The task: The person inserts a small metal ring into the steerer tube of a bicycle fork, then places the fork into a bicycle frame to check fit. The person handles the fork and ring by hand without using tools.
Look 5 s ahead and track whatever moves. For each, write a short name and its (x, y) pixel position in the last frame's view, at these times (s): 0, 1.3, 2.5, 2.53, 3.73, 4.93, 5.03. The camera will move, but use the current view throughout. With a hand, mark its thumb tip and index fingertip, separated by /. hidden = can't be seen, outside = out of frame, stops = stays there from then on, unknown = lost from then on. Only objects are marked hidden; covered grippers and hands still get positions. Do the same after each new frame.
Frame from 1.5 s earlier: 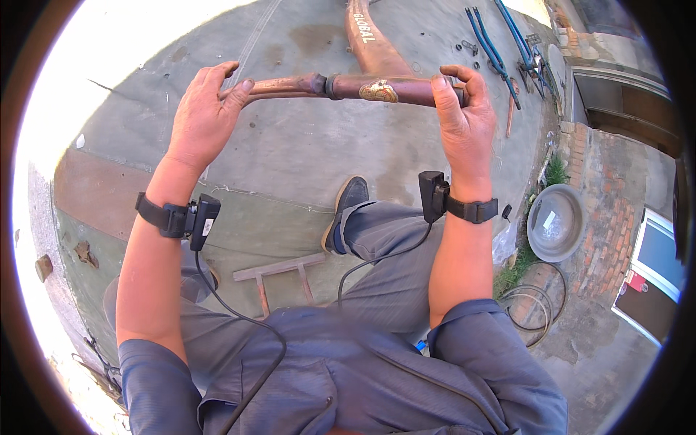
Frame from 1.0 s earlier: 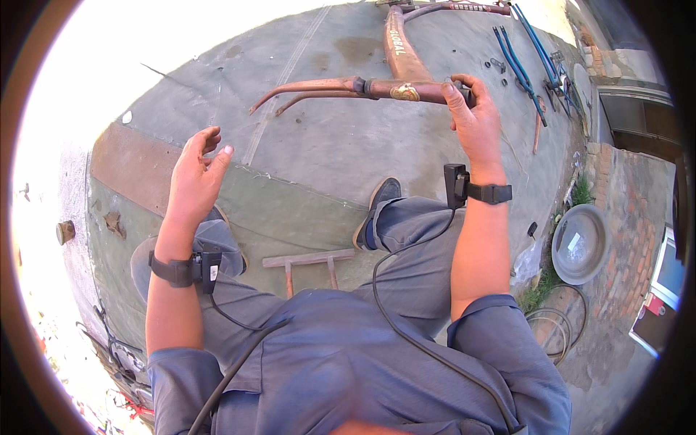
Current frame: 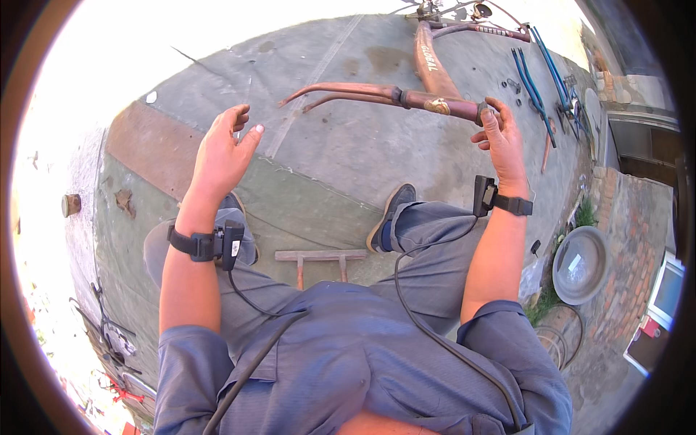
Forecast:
left hand: (257, 127)/(245, 108) (96, 170)/(125, 123) (136, 364)/(124, 330) (138, 364)/(126, 330) unknown

